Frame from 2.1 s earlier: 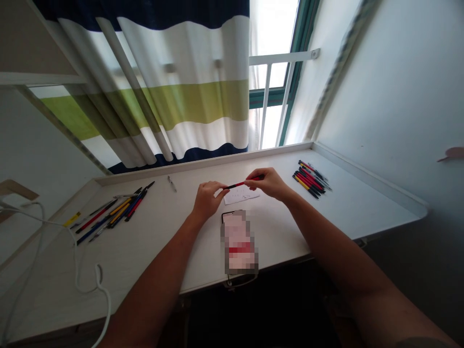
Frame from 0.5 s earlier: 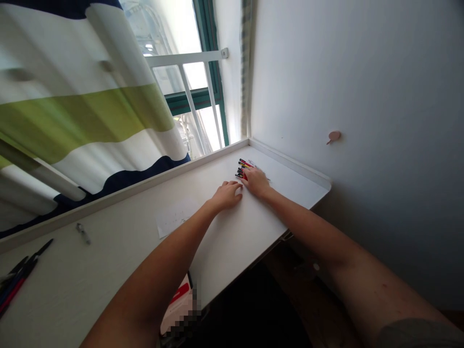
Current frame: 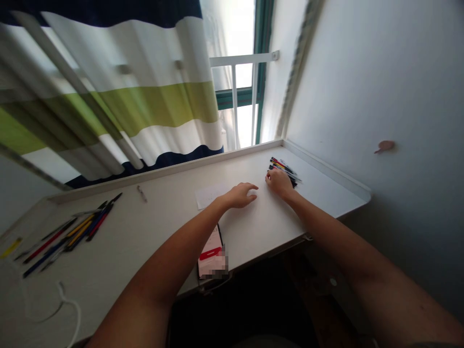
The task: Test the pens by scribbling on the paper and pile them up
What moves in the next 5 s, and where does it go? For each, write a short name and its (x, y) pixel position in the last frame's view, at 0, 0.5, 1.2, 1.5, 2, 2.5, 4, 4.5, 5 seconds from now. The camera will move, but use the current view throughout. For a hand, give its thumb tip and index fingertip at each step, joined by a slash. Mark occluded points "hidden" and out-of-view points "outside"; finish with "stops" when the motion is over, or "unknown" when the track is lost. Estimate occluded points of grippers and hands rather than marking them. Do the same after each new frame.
red pen with black grip: (99, 222) (112, 219) (132, 213) (179, 178) (202, 185) (204, 188) (216, 189) (220, 189) (227, 184)
black pen grip section: hidden hidden hidden (165, 173) (190, 176) (191, 181) (187, 185) (194, 187) (192, 188)
thin pen ink refill: hidden hidden hidden hidden hidden hidden (204, 188) (208, 192) (206, 200)
left hand: (256, 196)/(259, 190) (107, 230)/(113, 224) (121, 217)/(131, 224) (178, 189)/(183, 194) (192, 178)/(195, 177) (192, 180)/(193, 182) (190, 180)/(188, 185) (198, 192)/(196, 180) (198, 193)/(195, 189)
right hand: (268, 177)/(268, 179) (138, 222)/(137, 222) (122, 206)/(133, 214) (179, 185)/(180, 185) (200, 186)/(203, 198) (198, 193)/(207, 192) (209, 192)/(209, 193) (215, 193)/(211, 190) (226, 184)/(222, 189)

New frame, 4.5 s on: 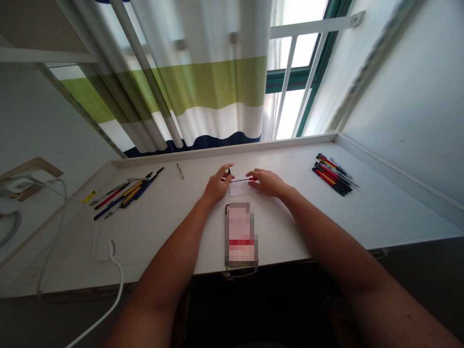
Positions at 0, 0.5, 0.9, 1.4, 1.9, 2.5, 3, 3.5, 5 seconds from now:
red pen with black grip: (254, 179) (263, 175) (258, 180) (258, 178) hidden hidden (262, 178) stops
black pen grip section: (229, 172) (226, 173) (219, 178) (221, 181) hidden hidden (220, 179) stops
left hand: (233, 178)/(233, 165) (232, 179)/(230, 174) (221, 174)/(217, 173) (219, 179)/(213, 183) (231, 187)/(231, 189) (230, 187)/(230, 189) (207, 174)/(210, 170) (228, 187)/(227, 189) (205, 177)/(205, 172)
right hand: (249, 182)/(245, 179) (262, 175)/(256, 180) (256, 179)/(252, 177) (254, 180)/(250, 177) (248, 185)/(249, 187) (249, 183)/(249, 186) (269, 167)/(264, 169) (249, 185)/(249, 187) (277, 165)/(275, 163)

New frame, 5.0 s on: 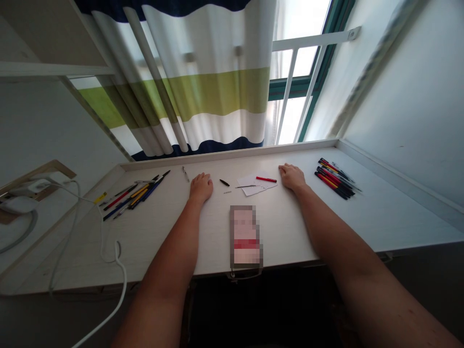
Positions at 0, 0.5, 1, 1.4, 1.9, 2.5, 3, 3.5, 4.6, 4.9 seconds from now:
small metal pen spring: (227, 192) (227, 192) (230, 196) (233, 199) (232, 187) (234, 186) (235, 186) (236, 185) hidden hidden
left hand: (210, 180)/(209, 175) (210, 180)/(209, 175) (227, 199)/(231, 195) (233, 201)/(232, 201) (230, 189)/(231, 189) (232, 187)/(236, 188) (232, 187)/(236, 189) (232, 187)/(236, 189) (230, 186)/(232, 185) (231, 186)/(233, 185)
right hand: (280, 169)/(277, 167) (277, 169)/(273, 169) (275, 170)/(273, 170) (270, 166)/(267, 166) (248, 185)/(247, 188) (246, 184)/(245, 187) (246, 184)/(245, 186) stops

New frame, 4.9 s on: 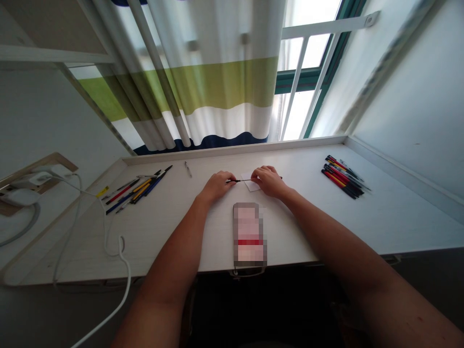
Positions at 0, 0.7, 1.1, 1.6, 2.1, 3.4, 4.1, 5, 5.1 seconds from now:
red pen with black grip: hidden (265, 173) (266, 172) (262, 174) (258, 177) (254, 176) (247, 176) (249, 170) (252, 168)
black pen grip section: (233, 181) (240, 180) (242, 179) (241, 179) (241, 181) (237, 177) (233, 176) (233, 170) (231, 169)
thin pen ink refill: (246, 180) (248, 177) (249, 175) (248, 176) (247, 178) (244, 173) (241, 172) (239, 167) (236, 165)
left hand: (234, 182)/(236, 182) (243, 181)/(245, 185) (245, 179)/(244, 186) (242, 180)/(244, 185) (247, 184)/(244, 185) (245, 177)/(246, 177) (245, 173)/(246, 173) (235, 171)/(240, 168) (230, 170)/(233, 169)
right hand: (252, 178)/(252, 182) (258, 168)/(258, 170) (263, 175)/(260, 171) (259, 175)/(256, 175) (255, 179)/(254, 182) (255, 178)/(255, 180) (248, 177)/(249, 178) (247, 172)/(250, 173) (249, 170)/(252, 171)

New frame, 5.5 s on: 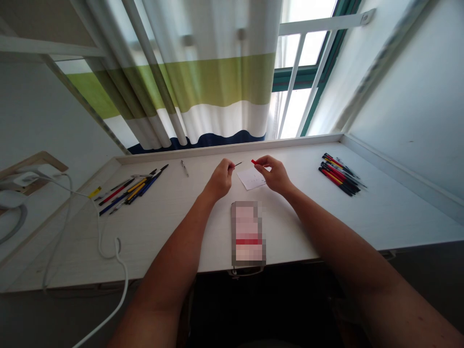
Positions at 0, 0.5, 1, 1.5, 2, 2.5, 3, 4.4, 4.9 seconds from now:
red pen with black grip: (257, 163) (257, 167) (250, 173) (250, 175) (249, 178) (248, 174) (247, 169) (248, 169) (248, 160)
left hand: (233, 168)/(234, 170) (235, 171)/(238, 173) (244, 178)/(249, 173) (244, 177)/(253, 173) (248, 180)/(257, 174) (248, 182)/(262, 173) (242, 164)/(235, 166) (243, 163)/(240, 164) (234, 158)/(234, 163)
right hand: (253, 164)/(255, 166) (252, 166)/(253, 170) (248, 174)/(246, 178) (246, 178)/(245, 180) (245, 181)/(245, 182) (249, 178)/(247, 184) (247, 170)/(248, 172) (249, 165)/(251, 176) (255, 161)/(253, 161)

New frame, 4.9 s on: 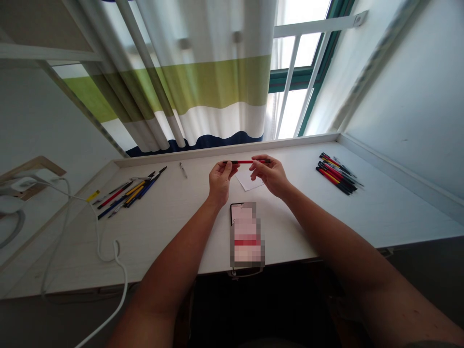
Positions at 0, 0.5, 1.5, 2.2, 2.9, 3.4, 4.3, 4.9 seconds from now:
red pen with black grip: (245, 161) (282, 167) (264, 171) (262, 170) (265, 171) (281, 168) (333, 181) hidden
black pen grip section: (229, 162) (273, 183) (252, 178) (251, 180) (269, 185) hidden hidden hidden
left hand: (232, 160)/(231, 164) (248, 187)/(249, 182) (241, 191)/(243, 182) (241, 191)/(243, 182) (241, 190)/(242, 181) (245, 186)/(247, 178) (293, 185)/(293, 179) (129, 206)/(137, 202)
right hand: (252, 162)/(251, 161) (286, 141)/(279, 162) (247, 170)/(251, 177) (249, 175)/(252, 179) (261, 174)/(260, 156) (283, 171)/(282, 172) (310, 179)/(306, 179) (148, 193)/(143, 195)

